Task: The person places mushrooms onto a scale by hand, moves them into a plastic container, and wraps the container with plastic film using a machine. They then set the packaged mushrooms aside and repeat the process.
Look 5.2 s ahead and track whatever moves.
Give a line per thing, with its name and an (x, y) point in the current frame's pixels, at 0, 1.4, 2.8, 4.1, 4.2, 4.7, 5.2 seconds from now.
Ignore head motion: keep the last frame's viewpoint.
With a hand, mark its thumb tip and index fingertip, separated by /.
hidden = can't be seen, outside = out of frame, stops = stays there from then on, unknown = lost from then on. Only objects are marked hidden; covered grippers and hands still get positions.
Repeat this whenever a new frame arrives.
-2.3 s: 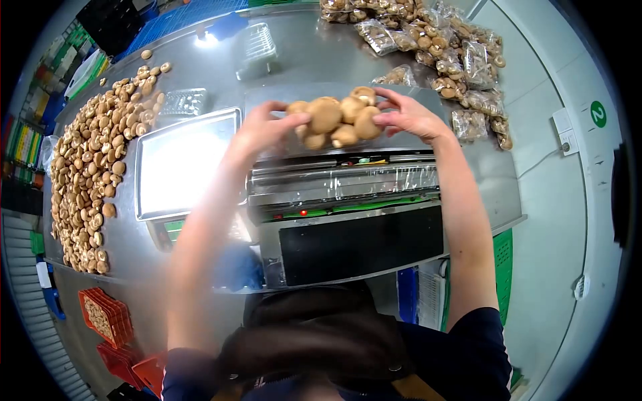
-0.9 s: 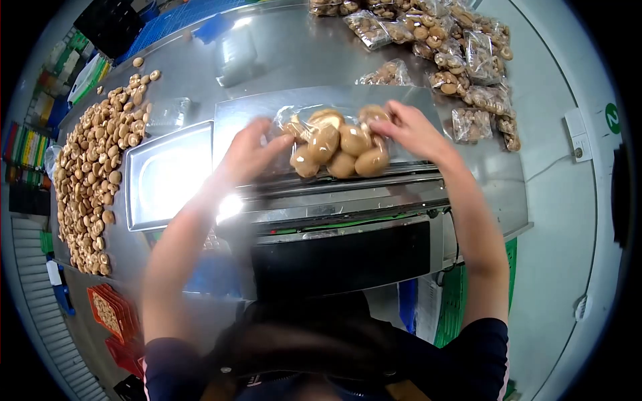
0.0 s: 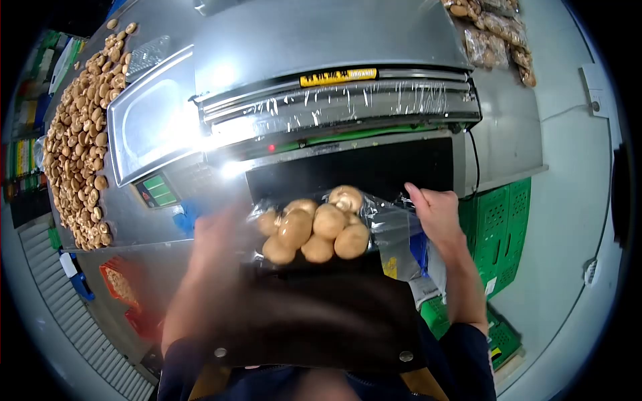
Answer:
clear plastic tray of mushrooms: (313, 231) (264, 240) hidden hidden hidden hidden hidden
clear plastic tray of mushrooms: (149, 54) (149, 54) (136, 66) (61, 168) (56, 186) (119, 213) (95, 177)
sheet of clear plastic film: (336, 227) (252, 232) hidden hidden hidden hidden hidden
left hand: (230, 200)/(239, 226) (245, 237)/(256, 226) (92, 218)/(89, 224) (70, 206)/(75, 201) (64, 223)/(74, 208) (116, 232)/(122, 229) (94, 199)/(95, 194)
right hand: (407, 190)/(419, 206) (286, 236)/(272, 212) (133, 78)/(124, 56) (66, 172)/(68, 163) (60, 185)/(59, 182) (114, 204)/(120, 191) (98, 162)/(100, 156)

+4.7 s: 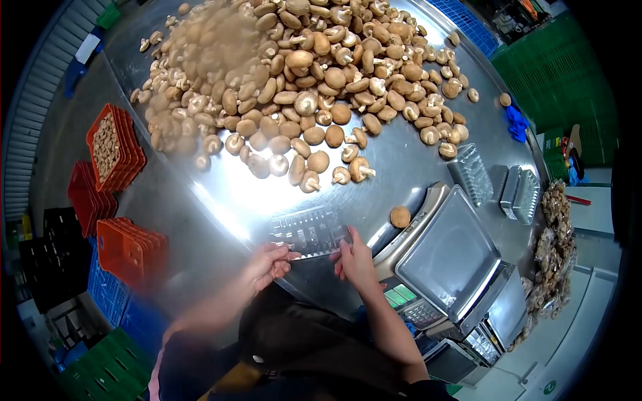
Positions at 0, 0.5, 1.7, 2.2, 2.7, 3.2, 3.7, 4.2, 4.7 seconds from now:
clear plastic tray of mushrooms: (307, 233) (304, 128) (453, 271) (463, 285) (459, 280) (449, 270) (496, 315) (509, 318) (515, 329)
single brown mushroom: hidden hidden hidden hidden hidden hidden (488, 333) (484, 355) (491, 345)
left hand: (284, 249)/(286, 246) (272, 146)/(271, 136) (424, 258)/(431, 246) (458, 254)/(466, 237) (467, 284)/(477, 264) (426, 258)/(436, 237) (483, 318)/(494, 296) (503, 319)/(510, 304) (508, 345)/(530, 326)
right hand: (341, 243)/(347, 228) (337, 134)/(337, 125) (458, 296)/(467, 286) (476, 309)/(489, 299) (463, 280)/(479, 268) (463, 294)/(471, 283) (506, 336)/(515, 323) (515, 337)/(518, 328) (488, 362)/(497, 358)

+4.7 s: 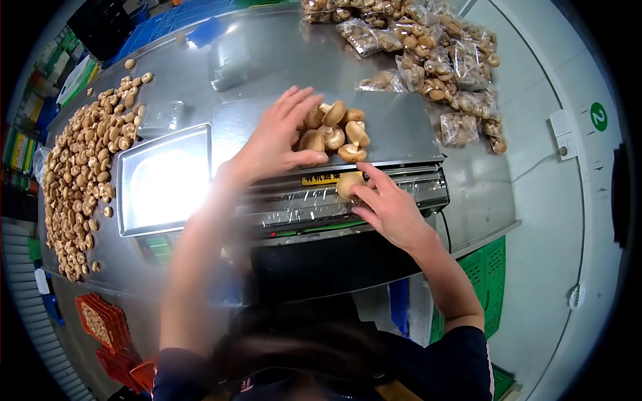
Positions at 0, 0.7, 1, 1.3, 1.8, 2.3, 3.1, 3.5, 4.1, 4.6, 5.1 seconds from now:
clear plastic tray of mushrooms: (329, 130) (330, 133) (321, 134) (321, 134) (321, 134) (343, 258) (312, 279) (293, 322) outside (233, 318) outside
single brown mushroom: (350, 185) (338, 134) (337, 133) (337, 133) (337, 133) hidden hidden hidden hidden hidden hidden
sheet of clear plastic film: (326, 204) (326, 204) (326, 204) (333, 205) (316, 125) (341, 249) (309, 274) (295, 322) (286, 379) (280, 281) hidden
left hand: (324, 160)/(317, 96) (330, 166)/(331, 99) (235, 204)/(254, 179) (260, 215)/(267, 207) (273, 98)/(264, 88) (281, 235)/(277, 240) (246, 257)/(245, 262) (237, 312)/(236, 315) (292, 357)/(297, 351) (231, 303)/(252, 300) (126, 271)/(127, 266)
right hand: (360, 212)/(357, 193) (352, 154)/(349, 122) (422, 190)/(410, 175) (409, 196)/(401, 189) (360, 98)/(358, 79) (395, 230)/(397, 241) (359, 272)/(358, 274) (347, 306)/(354, 318) (271, 349)/(263, 349) (301, 249)/(303, 265) (211, 135)/(217, 140)

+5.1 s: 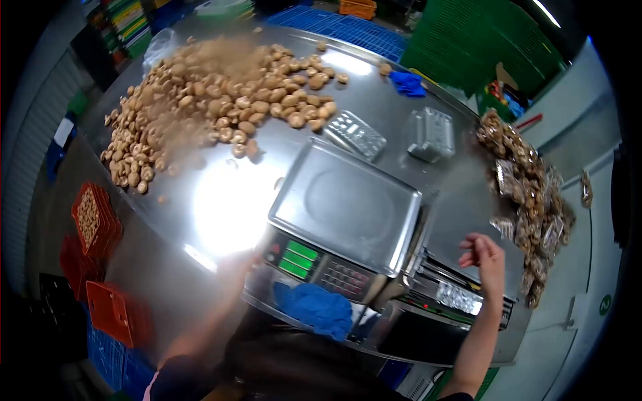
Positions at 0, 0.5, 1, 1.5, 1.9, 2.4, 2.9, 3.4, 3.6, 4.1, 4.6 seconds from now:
clear plastic tray of mushrooms: (355, 135) (355, 135) (355, 135) (355, 135) (355, 135) (345, 130) (305, 99) (211, 237) (218, 222) (215, 158) (220, 166)
heap of loose mushrooms: (201, 100) (201, 100) (193, 109) (183, 106) (190, 116) stops
left hand: (253, 259)/(255, 253) (138, 181)/(123, 176) (122, 150)/(123, 151) (175, 139)/(165, 134) (208, 193)/(203, 171) (216, 170)/(213, 159) (178, 160)/(165, 138) (183, 241)/(188, 245) (191, 224)/(197, 223) (192, 165)/(192, 159) (190, 175)/(192, 172)
right hand: (480, 238)/(468, 237) (315, 104)/(322, 99) (305, 92)/(318, 97) (200, 124)/(216, 112) (300, 117)/(304, 95) (346, 148)/(357, 118) (295, 120)/(312, 83) (232, 239)/(237, 236) (238, 222)/(242, 216) (234, 153)/(232, 152) (247, 171)/(250, 160)

